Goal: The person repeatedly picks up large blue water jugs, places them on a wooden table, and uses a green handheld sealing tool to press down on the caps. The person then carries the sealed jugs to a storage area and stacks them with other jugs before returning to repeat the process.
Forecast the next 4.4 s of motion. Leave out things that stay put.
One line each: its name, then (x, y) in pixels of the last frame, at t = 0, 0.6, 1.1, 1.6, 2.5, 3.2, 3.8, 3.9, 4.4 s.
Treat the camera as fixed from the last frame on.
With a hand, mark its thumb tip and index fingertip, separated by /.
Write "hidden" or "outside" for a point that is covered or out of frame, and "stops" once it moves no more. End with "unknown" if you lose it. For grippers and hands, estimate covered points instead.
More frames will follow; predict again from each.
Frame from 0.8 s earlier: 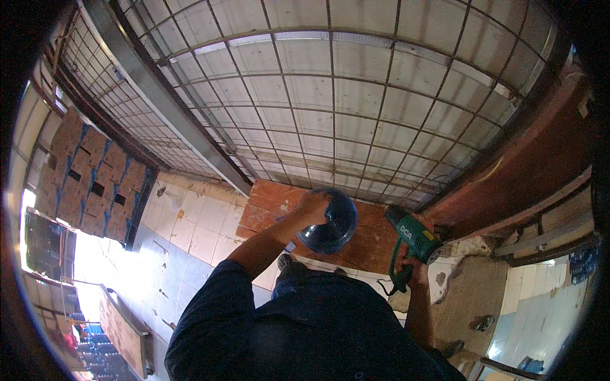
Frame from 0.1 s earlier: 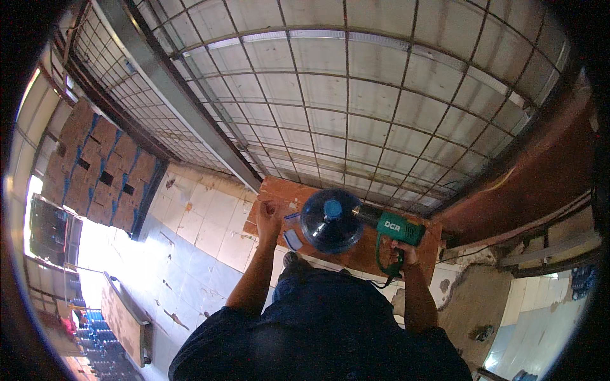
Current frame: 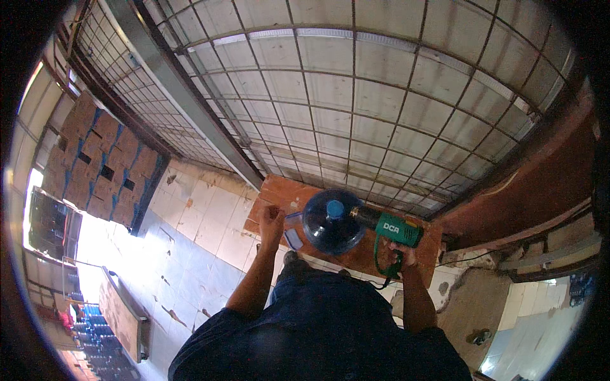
green DCA heat gun: (395, 231) (367, 260) (314, 251) (294, 238) (285, 173) (346, 154) (389, 186) (390, 190) (394, 225)
left hand: (284, 210)/(280, 209) (307, 218)/(307, 216) (299, 246)/(307, 251) (285, 230)/(293, 238) (277, 174)/(289, 178) (311, 191)/(329, 191) (299, 203)/(309, 197) (299, 203)/(310, 197) (301, 200)/(318, 200)
right hand: (395, 243)/(393, 246) (358, 279)/(362, 271) (302, 273)/(319, 262) (280, 261)/(294, 255) (279, 177)/(293, 187) (353, 140)/(356, 161) (409, 184)/(395, 199) (411, 190)/(396, 204) (413, 239)/(396, 237)

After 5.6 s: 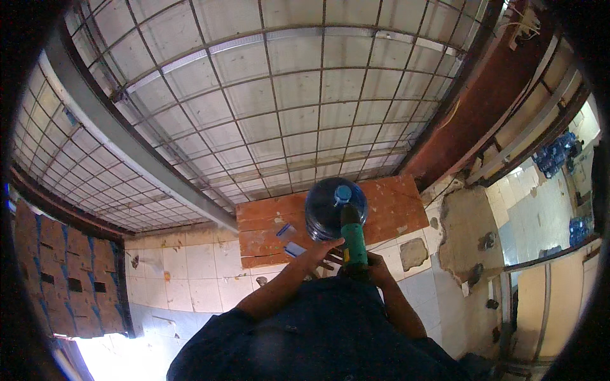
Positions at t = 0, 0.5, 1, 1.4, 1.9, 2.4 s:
green DCA heat gun: (354, 243) (333, 243) (310, 230) (289, 207) (340, 150) (363, 160)
left hand: (342, 238)/(345, 249) (332, 253)/(331, 250) (290, 230)/(298, 230) (265, 202)/(287, 202) (292, 188)/(305, 182) (301, 193)/(312, 189)
right hand: (358, 264)/(354, 255) (342, 270)/(345, 253) (313, 255)/(323, 246) (297, 214)/(307, 207) (343, 142)/(352, 157) (375, 164)/(376, 177)

